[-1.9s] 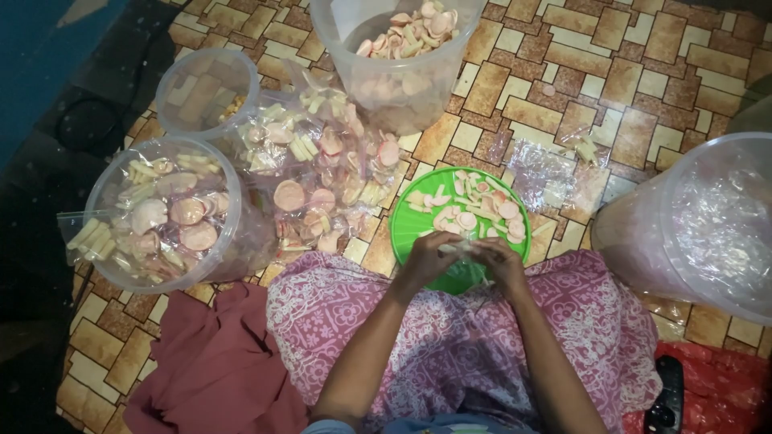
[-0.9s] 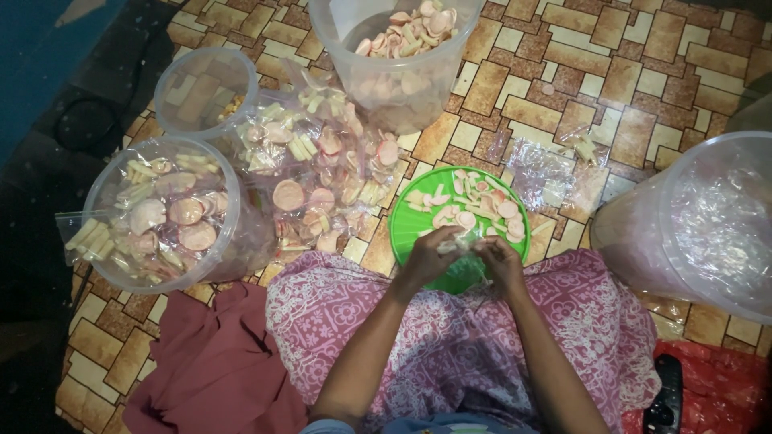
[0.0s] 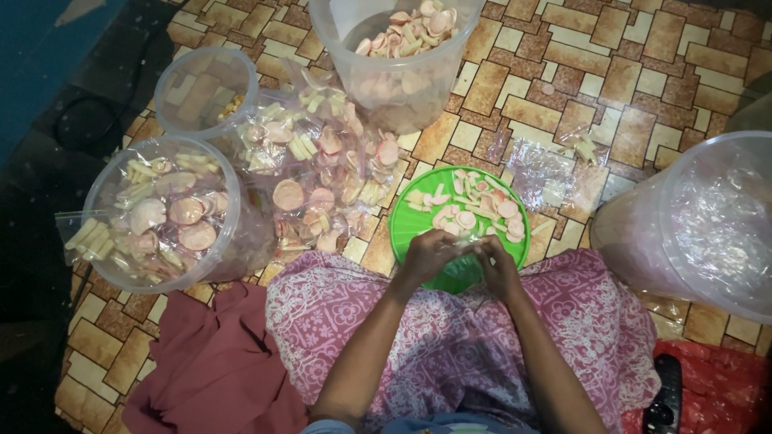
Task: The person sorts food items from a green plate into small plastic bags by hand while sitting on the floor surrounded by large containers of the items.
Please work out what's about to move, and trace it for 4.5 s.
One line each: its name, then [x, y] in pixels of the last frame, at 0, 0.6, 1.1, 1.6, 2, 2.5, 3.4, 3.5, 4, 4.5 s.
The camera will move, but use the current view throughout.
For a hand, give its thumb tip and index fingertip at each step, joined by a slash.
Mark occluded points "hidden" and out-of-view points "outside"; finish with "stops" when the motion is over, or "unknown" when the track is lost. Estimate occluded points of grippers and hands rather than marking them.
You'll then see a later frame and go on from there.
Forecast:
left hand: [465, 253]/[461, 244] [465, 257]/[463, 245] [458, 254]/[459, 249] [462, 254]/[461, 248] [460, 258]/[457, 256] [454, 256]/[449, 255] [461, 255]/[453, 256] [460, 255]/[453, 257] [460, 248]/[449, 250] [467, 263]/[462, 249]
right hand: [473, 249]/[475, 242] [464, 258]/[465, 252] [465, 259]/[464, 252] [469, 255]/[475, 241] [462, 258]/[463, 252] [462, 259]/[468, 258] [464, 258]/[468, 255] [463, 259]/[468, 257] [468, 254]/[473, 254] [481, 243]/[481, 241]

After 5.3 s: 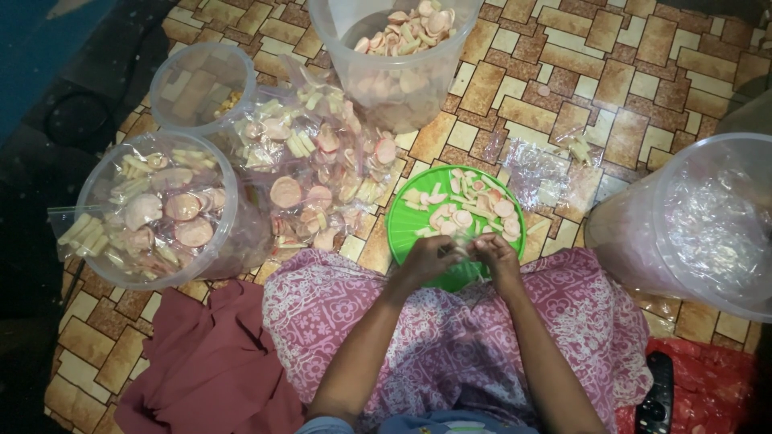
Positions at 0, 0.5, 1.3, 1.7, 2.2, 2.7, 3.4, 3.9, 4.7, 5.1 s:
left hand: [463, 264]/[459, 252] [461, 267]/[458, 255] [460, 267]/[459, 258] [456, 261]/[453, 258] [451, 258]/[449, 258] [452, 257]/[447, 257] [451, 253]/[446, 254] stops
right hand: [477, 241]/[476, 239] [480, 240]/[479, 238] [488, 235]/[487, 234] [491, 233]/[489, 233] [494, 232]/[492, 232] [491, 234]/[492, 236] [501, 232]/[500, 233] stops

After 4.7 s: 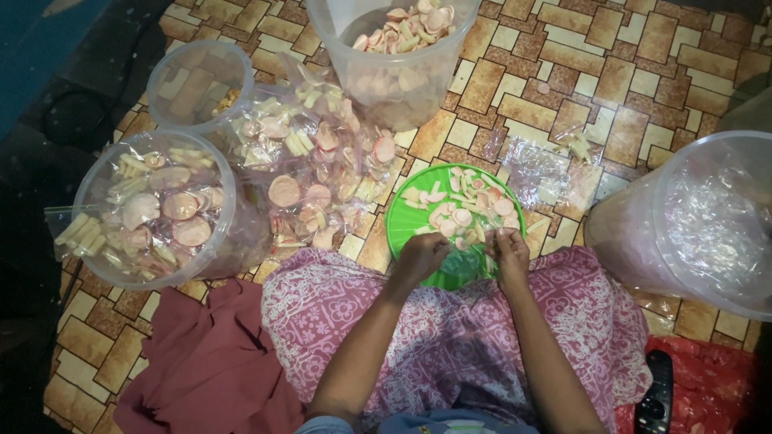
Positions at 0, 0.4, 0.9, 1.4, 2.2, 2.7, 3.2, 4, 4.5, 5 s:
left hand: [451, 251]/[449, 246] [450, 251]/[447, 249] [449, 251]/[447, 249] [449, 253]/[447, 250] [467, 246]/[451, 215] [465, 251]/[462, 244] [461, 249]/[458, 249] [454, 254]/[447, 252] [461, 259]/[456, 244] [463, 260]/[459, 249]
right hand: [500, 230]/[499, 231] [500, 230]/[498, 231] [500, 229]/[499, 231] [499, 230]/[497, 232] [465, 242]/[465, 240] [461, 249]/[459, 247] [462, 249]/[461, 245] [461, 251]/[462, 250] [476, 241]/[476, 241] [482, 235]/[483, 235]

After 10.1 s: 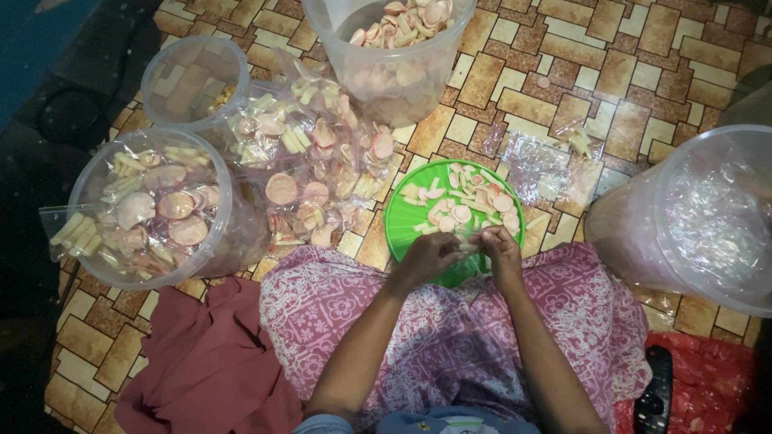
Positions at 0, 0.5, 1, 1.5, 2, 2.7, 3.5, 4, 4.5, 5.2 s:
small clear plastic bag: [469, 248] [470, 248] [473, 245] [473, 245] [476, 244] [492, 242] [451, 266] [457, 262] stops
left hand: [463, 260]/[461, 248] [461, 261]/[460, 251] [459, 264]/[461, 253] [456, 264]/[457, 254] [454, 260]/[456, 256] [461, 254]/[463, 250] [431, 257]/[434, 252] [321, 222]/[319, 208] [451, 261]/[450, 232] [424, 220]/[412, 201]
right hand: [483, 232]/[481, 232] [485, 232]/[484, 231] [493, 228]/[490, 229] [497, 227]/[494, 228] [502, 225]/[499, 225] [552, 209]/[548, 210] [474, 262]/[477, 246] [558, 299]/[584, 271] [551, 330]/[561, 298] [454, 284]/[436, 278]

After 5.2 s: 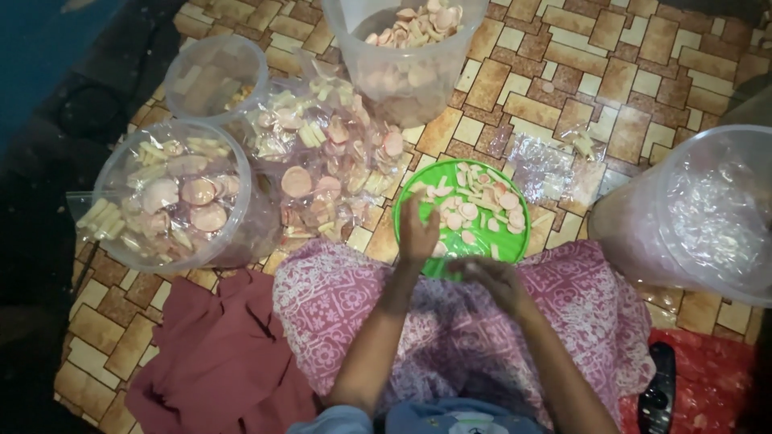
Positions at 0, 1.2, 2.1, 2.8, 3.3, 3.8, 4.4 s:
pale yellow food stick: [542, 219] [535, 221] [511, 213] hidden hidden hidden hidden
left hand: [436, 210]/[425, 191] [453, 230]/[457, 228] [457, 229]/[460, 227] [451, 229]/[454, 228] stops
right hand: [469, 266]/[450, 262] [536, 227]/[540, 215] [511, 222]/[516, 210] [538, 171]/[540, 153] [529, 175]/[535, 168] [526, 171]/[532, 168] [520, 173]/[524, 170]

